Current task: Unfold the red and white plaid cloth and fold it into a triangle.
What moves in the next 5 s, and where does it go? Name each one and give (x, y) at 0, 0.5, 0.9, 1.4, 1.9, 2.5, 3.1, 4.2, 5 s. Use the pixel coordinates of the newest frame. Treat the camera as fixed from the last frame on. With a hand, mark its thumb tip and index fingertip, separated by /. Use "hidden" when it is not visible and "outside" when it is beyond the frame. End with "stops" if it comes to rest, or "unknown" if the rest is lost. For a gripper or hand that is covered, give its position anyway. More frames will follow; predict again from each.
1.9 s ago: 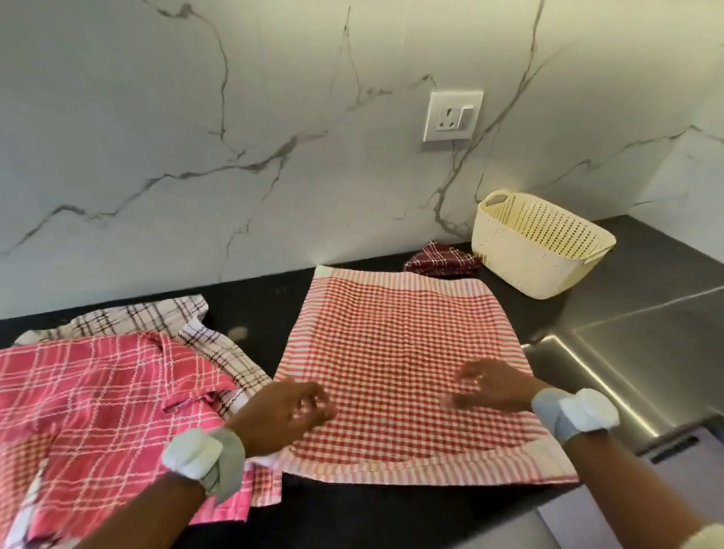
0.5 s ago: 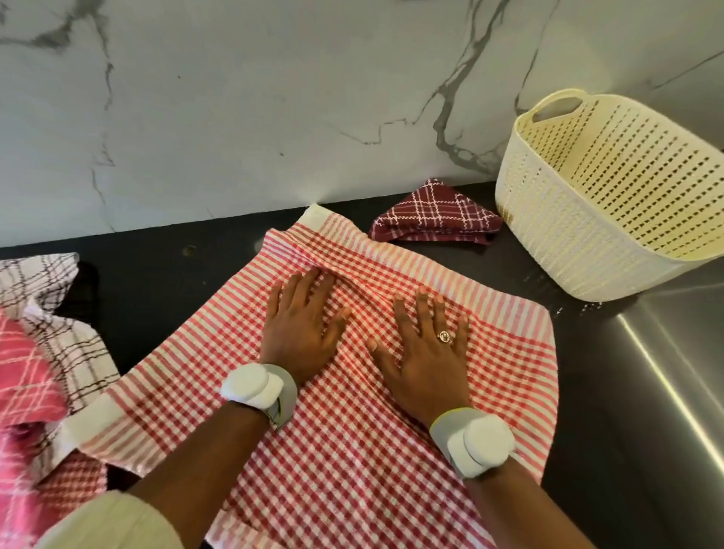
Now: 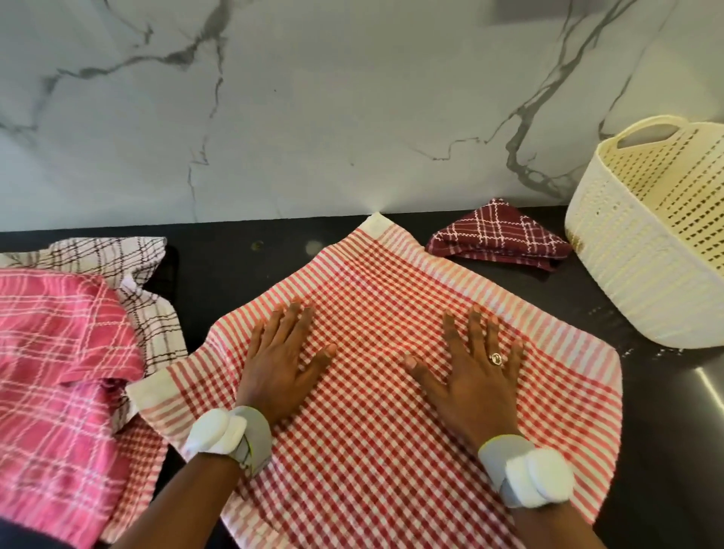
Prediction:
red and white checked cloth: (373, 396) (386, 397) (396, 417) (401, 484) (409, 476) (405, 527) (407, 525) outside (421, 516)
left hand: (331, 349)/(307, 302) (501, 394)/(491, 338) (436, 449)/(420, 388) outside/(305, 483) outside/(300, 517) outside outside outside (337, 419)/(341, 430)
right hand: (413, 354)/(449, 308) (548, 350)/(573, 315) (665, 406)/(695, 376) outside/(533, 469) outside/(546, 473) outside/(551, 501) outside outside (470, 459)/(472, 449)

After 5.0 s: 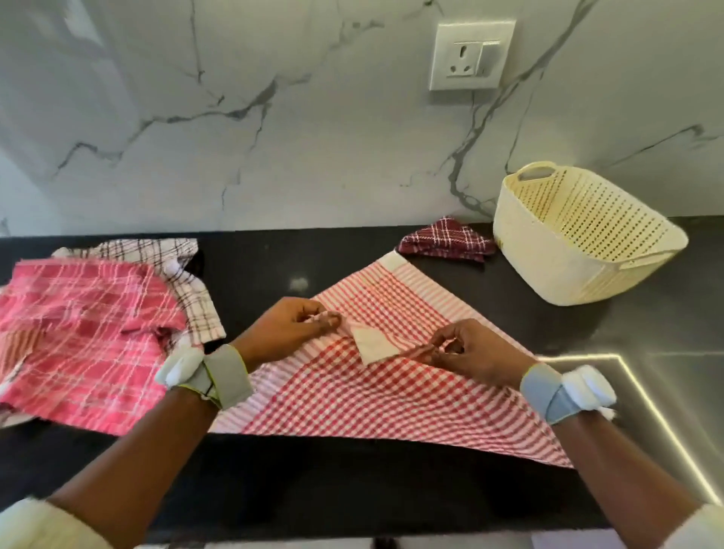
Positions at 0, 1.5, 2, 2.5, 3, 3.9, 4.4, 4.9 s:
red and white checked cloth: (390, 379) (388, 339) (379, 321) (385, 322) (386, 317) (382, 317) (393, 317) (382, 313)
left hand: (339, 314)/(341, 327) (369, 258)/(366, 240) (366, 253)/(362, 235) (289, 316)/(280, 294) (297, 346)/(288, 318) (369, 309)/(362, 282) (372, 306)/(365, 279) (446, 320)/(445, 289)
right hand: (421, 348)/(424, 349) (406, 257)/(405, 252) (381, 262)/(380, 251) (353, 293)/(374, 264) (341, 309)/(363, 278) (397, 318)/(420, 291) (450, 320)/(486, 302) (454, 321)/(490, 303)

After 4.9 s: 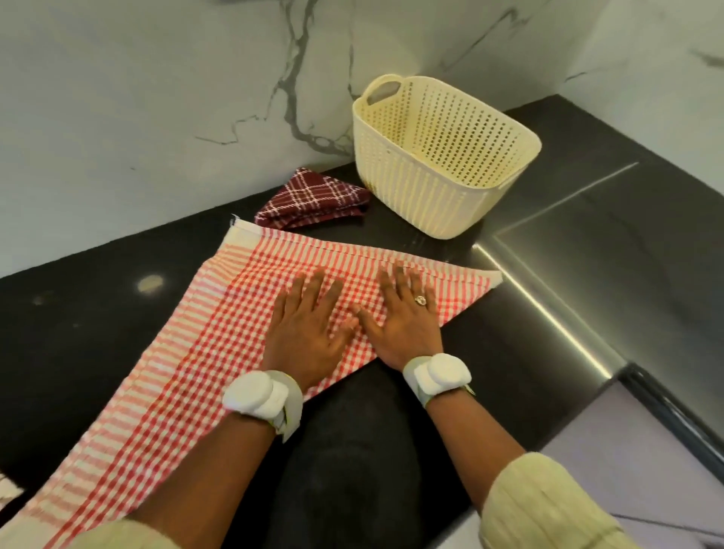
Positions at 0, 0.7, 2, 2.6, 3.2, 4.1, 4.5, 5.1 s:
red and white checked cloth: (266, 334) (262, 339) (258, 354) (257, 384) (341, 327) (371, 327) (343, 328) (254, 339)
left hand: (349, 315)/(333, 271) (266, 360)/(237, 322) (107, 535)/(75, 529) (13, 524)/outside (373, 404)/(343, 345) (311, 411)/(341, 358) (311, 425)/(315, 388) (282, 395)/(278, 357)
right hand: (356, 305)/(384, 265) (263, 334)/(275, 294) (190, 416)/(191, 364) (154, 480)/(167, 410) (383, 314)/(378, 304) (492, 327)/(488, 311) (447, 313)/(446, 305) (335, 241)/(330, 245)

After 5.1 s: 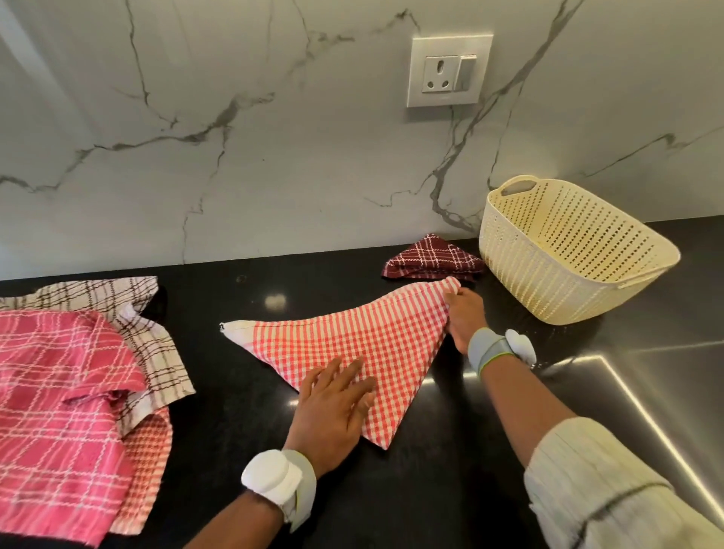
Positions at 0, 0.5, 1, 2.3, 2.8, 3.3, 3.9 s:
red and white checked cloth: (362, 351) (373, 349) (375, 351) (376, 351) (370, 349) (368, 362) (377, 364)
left hand: (374, 395)/(376, 370) (413, 421)/(391, 368) (419, 417)/(409, 415) (416, 418)/(414, 401) (348, 377)/(318, 319) (345, 370)/(314, 314) (341, 367)/(321, 322)
right hand: (446, 296)/(442, 299) (433, 335)/(437, 333) (444, 343)/(443, 337) (453, 320)/(460, 290) (368, 354)/(382, 316) (391, 340)/(411, 306) (406, 382)/(442, 343)

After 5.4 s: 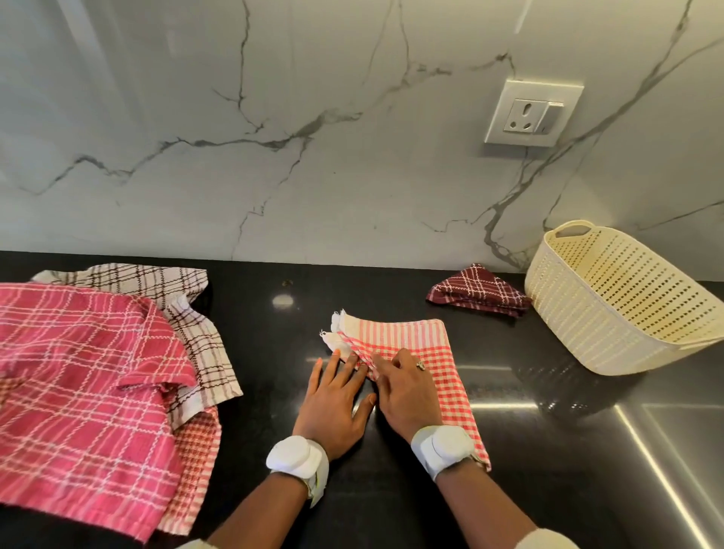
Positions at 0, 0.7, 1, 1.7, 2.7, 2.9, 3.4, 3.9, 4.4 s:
red and white checked cloth: (413, 364) (409, 365) (411, 365) (409, 364) (420, 364) (418, 366) (419, 362) (419, 378) (412, 387)
left hand: (374, 392)/(365, 357) (373, 390)/(369, 355) (373, 390)/(362, 353) (346, 336)/(334, 337) (398, 340)/(403, 323) (427, 349)/(438, 324) (430, 353)/(429, 322) (415, 385)/(411, 356) (355, 417)/(350, 370)
right hand: (377, 376)/(377, 357) (380, 378)/(375, 365) (392, 392)/(383, 374) (435, 418)/(430, 401) (469, 398)/(459, 376) (435, 361)/(435, 333) (433, 371)/(455, 340) (471, 413)/(498, 378) (423, 413)/(432, 370)

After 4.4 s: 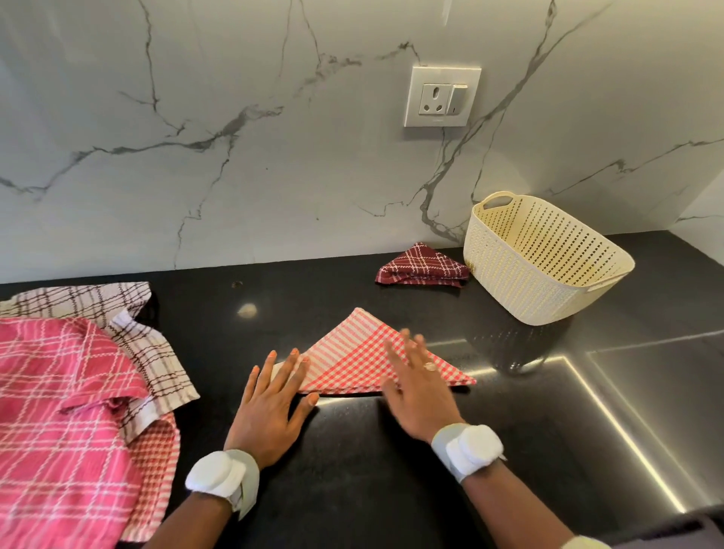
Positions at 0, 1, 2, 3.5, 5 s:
red and white checked cloth: (364, 360) (361, 346) (330, 359) (333, 356) (441, 265)
left hand: (313, 396)/(305, 355) (325, 422)/(325, 385) (321, 422)/(319, 392) (346, 387)/(340, 346) (407, 268)/(404, 263)
right hand: (376, 382)/(382, 343) (412, 314)/(410, 306) (374, 395)/(353, 381) (350, 379)/(365, 340) (474, 264)/(487, 253)

